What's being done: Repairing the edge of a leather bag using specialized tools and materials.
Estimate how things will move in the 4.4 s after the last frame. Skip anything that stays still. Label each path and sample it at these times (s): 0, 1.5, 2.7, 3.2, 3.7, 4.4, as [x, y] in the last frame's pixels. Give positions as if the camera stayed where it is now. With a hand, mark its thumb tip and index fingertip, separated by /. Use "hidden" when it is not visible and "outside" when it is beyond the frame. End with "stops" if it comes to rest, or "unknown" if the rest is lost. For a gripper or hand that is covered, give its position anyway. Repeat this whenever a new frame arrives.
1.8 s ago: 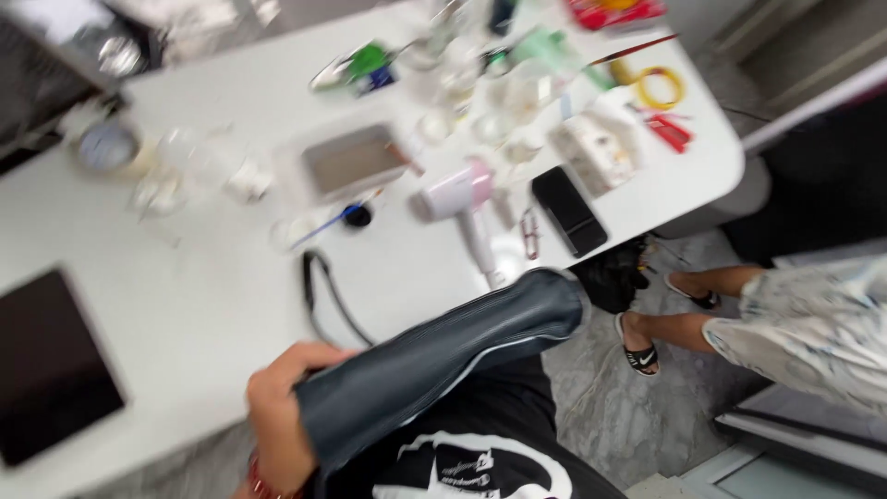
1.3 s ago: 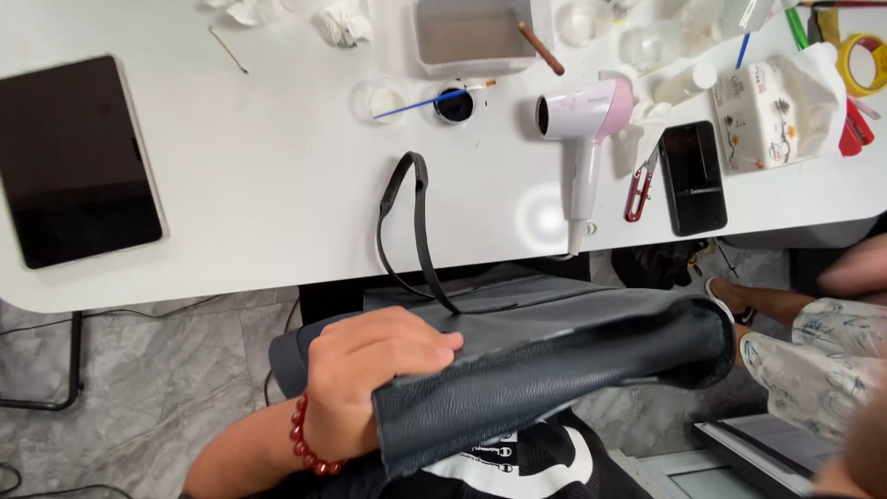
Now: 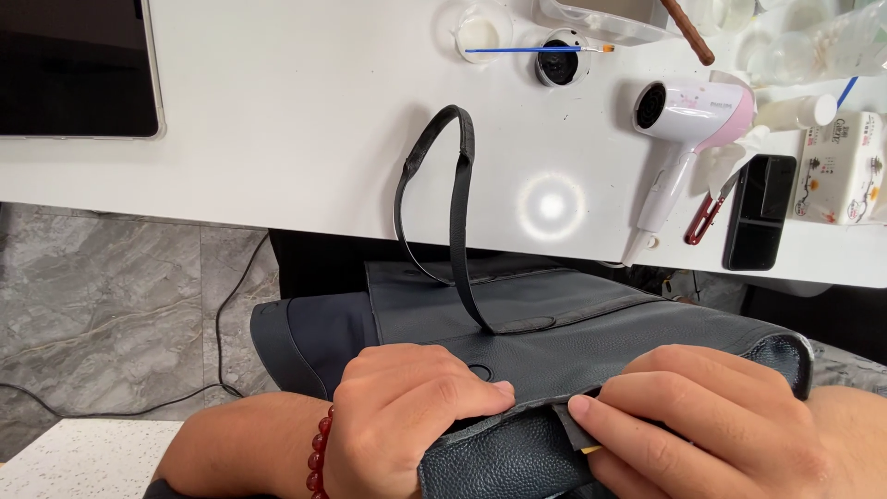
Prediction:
dark navy leather bag: [554, 363] [579, 457] [577, 372] [581, 361] stops
small folded sandpaper piece: [578, 430] [635, 447] [596, 466] [597, 463] [612, 464] [601, 463]
left hand: outside/[497, 385] [545, 471]/[524, 413] [532, 470]/[521, 425] [536, 455]/[526, 425] stops
right hand: [582, 445]/[581, 403] [634, 448]/[651, 432] [613, 462]/[603, 431] [616, 458]/[601, 437] [625, 464]/[619, 435] [620, 453]/[616, 426]

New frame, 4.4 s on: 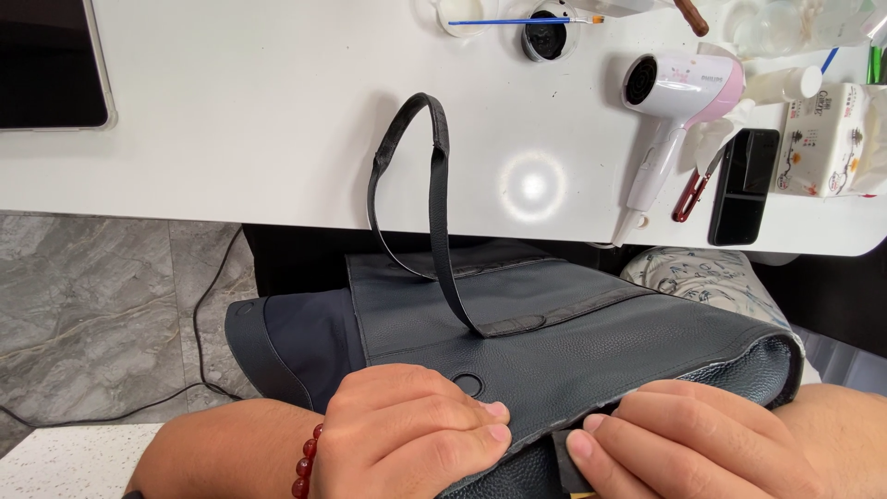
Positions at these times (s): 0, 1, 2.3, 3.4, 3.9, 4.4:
dark navy leather bag: [554, 360] [556, 368] [505, 386] [519, 369] stops
small folded sandpaper piece: [570, 464] [719, 387] [566, 466] [603, 430] [571, 466] [565, 474]
left hand: [508, 467]/[493, 437] outside/[488, 414] [479, 498]/[473, 484] [490, 470]/[482, 467] [489, 472]/[489, 476] [486, 472]/[491, 468]
right hand: [588, 452]/[585, 426] [671, 391]/[700, 357] [584, 485]/[567, 472] [600, 458]/[597, 439] [585, 488]/[577, 468] [580, 498]/[572, 473]

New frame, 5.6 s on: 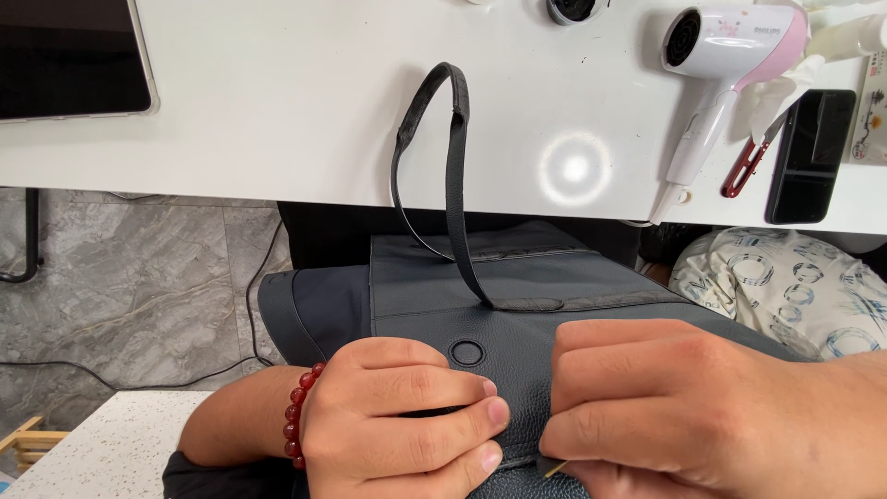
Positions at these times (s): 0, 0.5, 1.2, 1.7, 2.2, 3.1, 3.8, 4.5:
dark navy leather bag: [524, 353] [520, 353] [509, 352] [506, 355] [510, 355] [501, 356] [506, 356] [500, 363]
small folded sandpaper piece: [554, 467] [605, 389] [561, 453] [554, 455] [565, 456] [534, 466] [557, 455] [537, 468]
left hand: [480, 447]/[485, 444] [493, 452]/[473, 443] [469, 448]/[474, 451] [470, 469]/[469, 451] [480, 466]/[473, 451] [471, 466]/[465, 455] [461, 453]/[461, 457] [468, 474]/[462, 455]
right hand: [573, 492]/[565, 462] [601, 426]/[600, 410] [563, 483]/[564, 462] [560, 480]/[565, 458] [572, 472]/[567, 454] [544, 484]/[559, 455] [565, 470]/[569, 460] [541, 479]/[551, 461]

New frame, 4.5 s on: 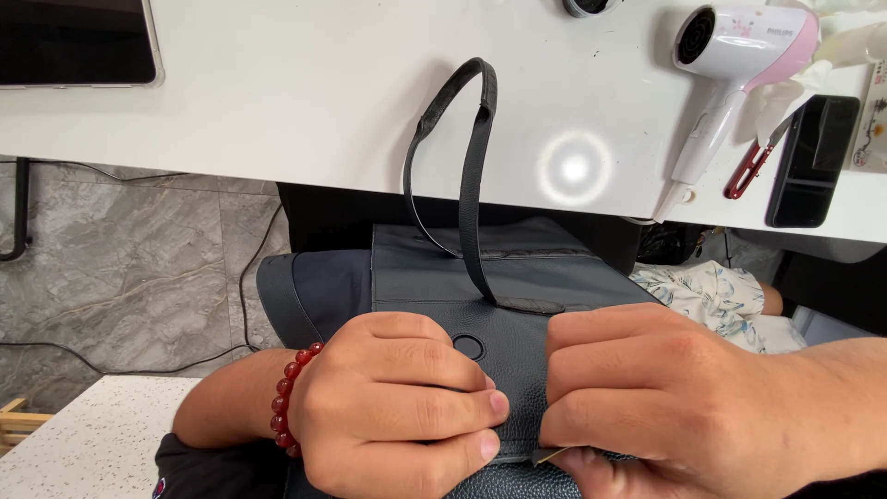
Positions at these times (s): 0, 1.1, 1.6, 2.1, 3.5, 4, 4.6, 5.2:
dark navy leather bag: [518, 349] [520, 371] [508, 368] [496, 376] [505, 364] [503, 364] [509, 369] [500, 361]
small folded sandpaper piece: [552, 455] [618, 396] [570, 424] [538, 427] [528, 440] [526, 436] [570, 397] [539, 420]
left hand: [485, 458]/[479, 439] [465, 448]/[471, 428] [476, 471]/[480, 420] [471, 481]/[480, 421] [480, 457]/[486, 410] [480, 457]/[488, 410] [485, 443]/[494, 420] [489, 460]/[494, 418]
right hand: [556, 465]/[566, 447] [607, 419]/[602, 402] [563, 449]/[559, 435] [548, 446]/[536, 429] [548, 454]/[524, 432] [549, 444]/[528, 425] [587, 413]/[564, 384] [551, 443]/[538, 432]

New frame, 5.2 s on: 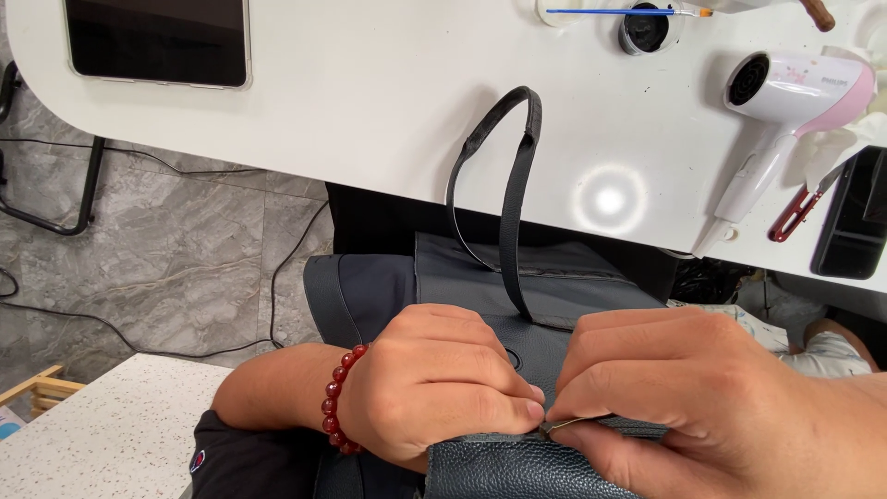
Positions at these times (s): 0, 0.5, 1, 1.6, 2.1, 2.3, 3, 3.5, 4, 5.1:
dark navy leather bag: [538, 363] [533, 365] [532, 367] [533, 365] [534, 367] [534, 367] [538, 376] [540, 374] [540, 385] [533, 376]
small folded sandpaper piece: [571, 423] [579, 416] [570, 435] [564, 434] [567, 433] [562, 436] [622, 363] [598, 412] [634, 498] [569, 434]
left hand: [521, 455]/[528, 416] [519, 464]/[526, 416] [515, 467]/[525, 416] [519, 460]/[527, 411] [523, 461]/[527, 411] [522, 457]/[525, 405] [508, 472]/[518, 426] [513, 472]/[516, 431] [513, 464]/[495, 417] [512, 462]/[491, 456]
right hand: [581, 446]/[570, 434] [584, 441]/[574, 429] [562, 444]/[571, 425] [548, 448]/[572, 418] [555, 433]/[571, 412] [555, 434]/[568, 412] [603, 389]/[608, 363] [599, 427]/[588, 415] outside/[625, 470] [564, 468]/[557, 448]

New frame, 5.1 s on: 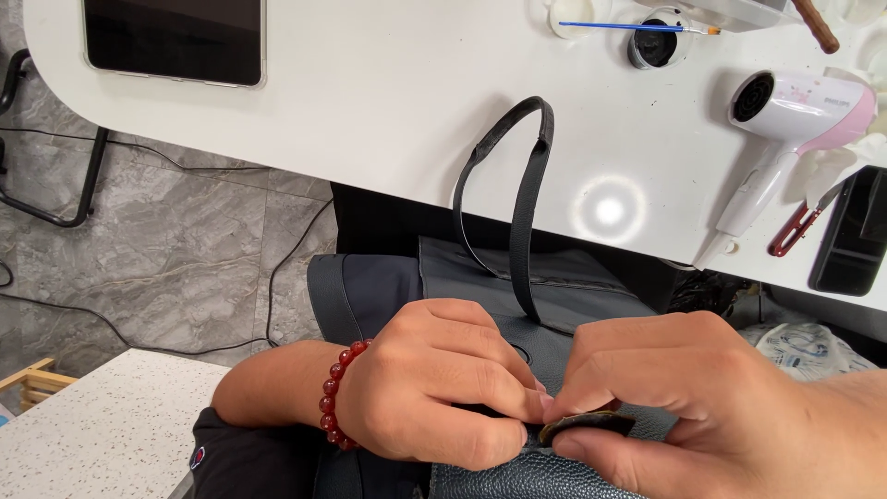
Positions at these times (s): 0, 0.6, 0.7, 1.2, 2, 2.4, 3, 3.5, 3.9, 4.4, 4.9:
small folded sandpaper piece: [582, 423] [588, 448] [582, 451] [586, 450] [571, 440] [569, 435] [569, 446] [565, 446] [553, 441] [557, 435] [655, 391]
left hand: [526, 448]/[505, 443] [520, 444]/[512, 436] [521, 446]/[513, 433] [520, 443]/[510, 430] [528, 447]/[513, 423] [529, 442]/[515, 425] [524, 449]/[501, 416] [531, 447]/[502, 413] [531, 440]/[501, 413] [528, 441]/[505, 416] [511, 437]/[498, 424]
right hand: [576, 457]/[570, 436] [589, 459]/[575, 444] [585, 457]/[570, 443] [590, 457]/[579, 440] [574, 455]/[568, 435] [581, 453]/[569, 435] [579, 439]/[574, 432] [577, 436]/[576, 429] [567, 437]/[565, 422] [570, 456]/[563, 422] [639, 417]/[633, 393]

